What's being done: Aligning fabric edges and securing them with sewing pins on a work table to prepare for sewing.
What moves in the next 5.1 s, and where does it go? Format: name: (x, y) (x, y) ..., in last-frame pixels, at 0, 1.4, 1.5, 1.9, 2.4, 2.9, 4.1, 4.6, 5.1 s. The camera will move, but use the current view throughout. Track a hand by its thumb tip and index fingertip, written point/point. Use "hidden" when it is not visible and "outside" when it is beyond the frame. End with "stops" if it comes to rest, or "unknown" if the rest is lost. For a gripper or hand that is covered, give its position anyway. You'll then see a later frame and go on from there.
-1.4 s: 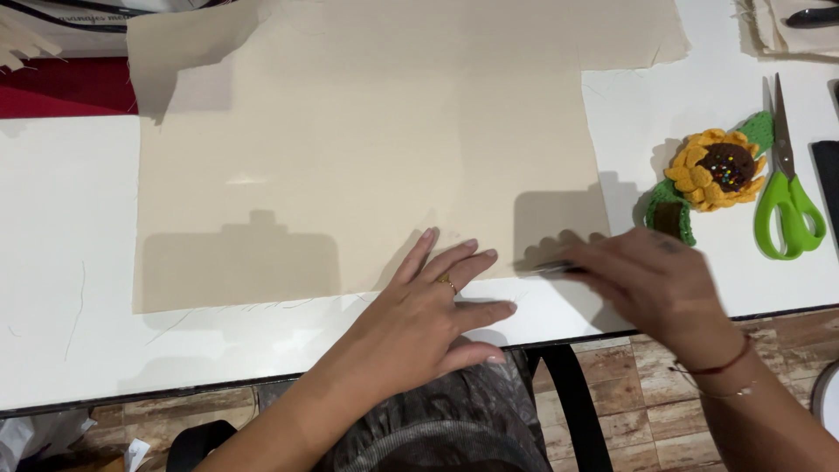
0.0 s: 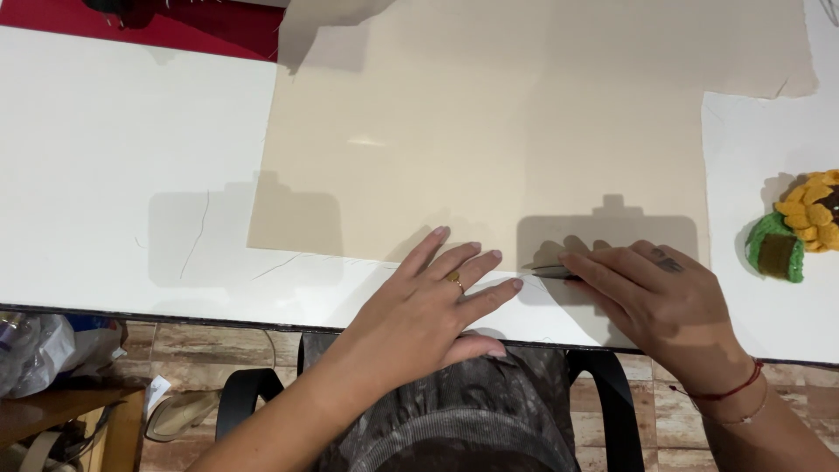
small black thread snips: (554, 271) (500, 270) (496, 269) (517, 259) (458, 268) (451, 268) (397, 264) (387, 266) (371, 263)
left hand: (504, 351)/(516, 285) (458, 339)/(465, 287) (456, 340)/(464, 287) (432, 342)/(441, 308) (422, 329)/(424, 284) (400, 344)/(412, 295) (366, 331)/(360, 272) (353, 343)/(353, 290) (347, 341)/(334, 275)
right hand: (585, 286)/(569, 255) (533, 277)/(507, 254) (526, 275)/(501, 255) (534, 268)/(525, 240) (484, 273)/(466, 256) (473, 272)/(460, 252) (416, 266)/(404, 249) (407, 267)/(390, 250) (401, 264)/(378, 250)

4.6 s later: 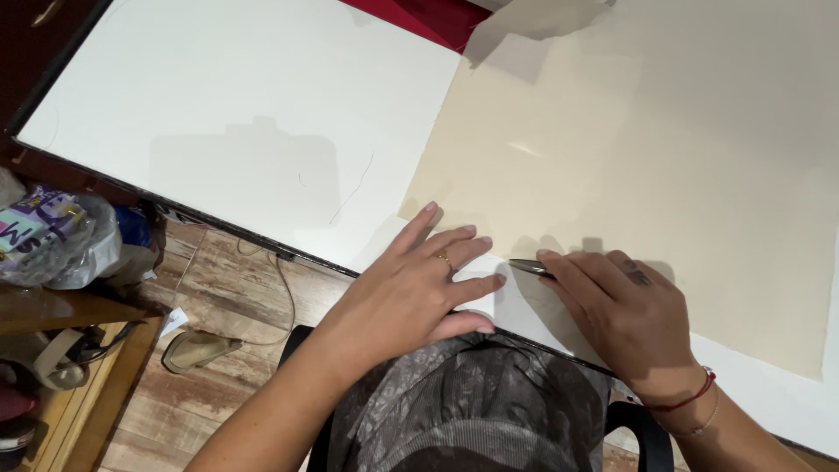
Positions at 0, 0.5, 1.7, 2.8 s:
small black thread snips: (532, 267) (519, 261) (496, 255) (476, 247)
left hand: (493, 330)/(498, 281) (489, 326)/(485, 262) (460, 312)/(466, 260) (442, 310)/(443, 255)
right hand: (550, 274)/(546, 254) (547, 270)/(533, 251) (520, 265)/(506, 245) (496, 257)/(487, 235)

